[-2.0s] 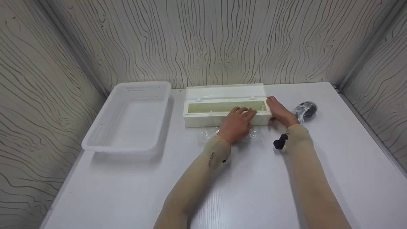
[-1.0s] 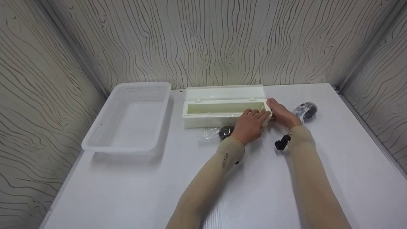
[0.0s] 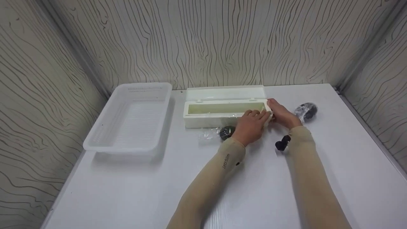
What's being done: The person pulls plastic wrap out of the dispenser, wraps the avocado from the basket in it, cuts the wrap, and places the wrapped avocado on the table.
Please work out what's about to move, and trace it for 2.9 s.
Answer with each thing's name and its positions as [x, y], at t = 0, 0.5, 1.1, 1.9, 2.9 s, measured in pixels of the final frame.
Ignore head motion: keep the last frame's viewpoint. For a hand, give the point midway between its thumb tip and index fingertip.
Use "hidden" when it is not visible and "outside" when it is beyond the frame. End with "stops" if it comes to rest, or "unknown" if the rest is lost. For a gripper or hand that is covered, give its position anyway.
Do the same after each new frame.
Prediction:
sheet of clear plastic wrap: [216, 134] [216, 134] [216, 134] [232, 131] [231, 134]
left hand: [272, 124] [265, 124] [223, 119] [212, 123] [206, 128]
right hand: [270, 106] [271, 107] [271, 106] [271, 106] [260, 111]

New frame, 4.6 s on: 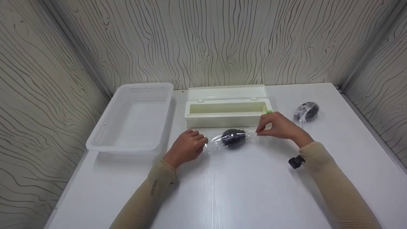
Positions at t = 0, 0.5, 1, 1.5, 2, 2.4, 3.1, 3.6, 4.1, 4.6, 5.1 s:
sheet of clear plastic wrap: [231, 137] [233, 141] [232, 141] [225, 138] [224, 137] [224, 137] [230, 135] [233, 137] [239, 145] [231, 149] [228, 147]
left hand: [209, 148] [211, 155] [210, 157] [213, 157] [211, 150] [209, 148] [229, 147] stops
right hand: [262, 139] [263, 146] [262, 148] [250, 136] [238, 139] [238, 141] [238, 140] [238, 139] [244, 142] [244, 146] [241, 146]

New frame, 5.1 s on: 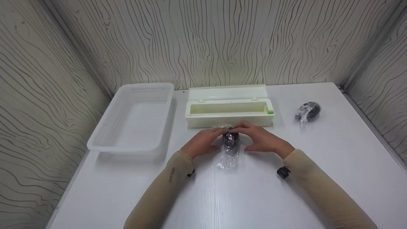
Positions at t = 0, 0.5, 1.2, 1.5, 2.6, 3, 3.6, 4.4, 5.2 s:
sheet of clear plastic wrap: [229, 148] [230, 147] [230, 143] [231, 141] [231, 140] [231, 140] [231, 141] [234, 136] [237, 141]
left hand: [230, 144] [232, 143] [233, 146] [233, 143] [235, 145] [234, 143] [233, 141] [235, 146] [239, 149]
right hand: [242, 147] [236, 146] [238, 144] [237, 143] [236, 142] [236, 144] [237, 144] [249, 129] [255, 139]

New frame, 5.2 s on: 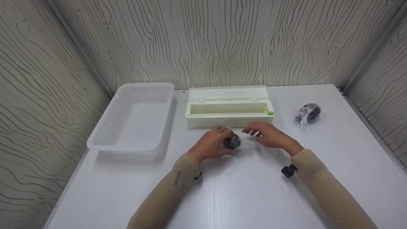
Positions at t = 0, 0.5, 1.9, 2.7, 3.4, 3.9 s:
left hand: [239, 150] [237, 150] [239, 146] [235, 140] [237, 143] [237, 144]
right hand: [254, 139] [251, 158] [241, 147] [236, 140] stops

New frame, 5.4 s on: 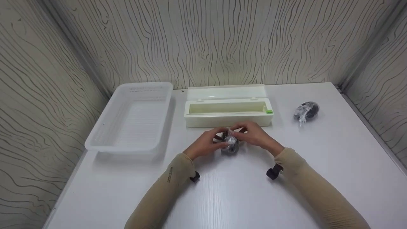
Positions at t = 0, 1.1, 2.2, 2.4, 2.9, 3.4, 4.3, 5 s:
dark avocado: [230, 144] [230, 142] [229, 142] [229, 141] [230, 141] [249, 139] [310, 124] [313, 128]
sheet of clear plastic wrap: [231, 142] [230, 140] [229, 142] [229, 141] [230, 141] [249, 139] [310, 124] [313, 128]
left hand: [235, 143] [233, 146] [207, 111] unknown
right hand: [234, 138] [235, 145] [229, 146] [229, 147] [230, 147] [250, 145] [309, 129] [315, 132]

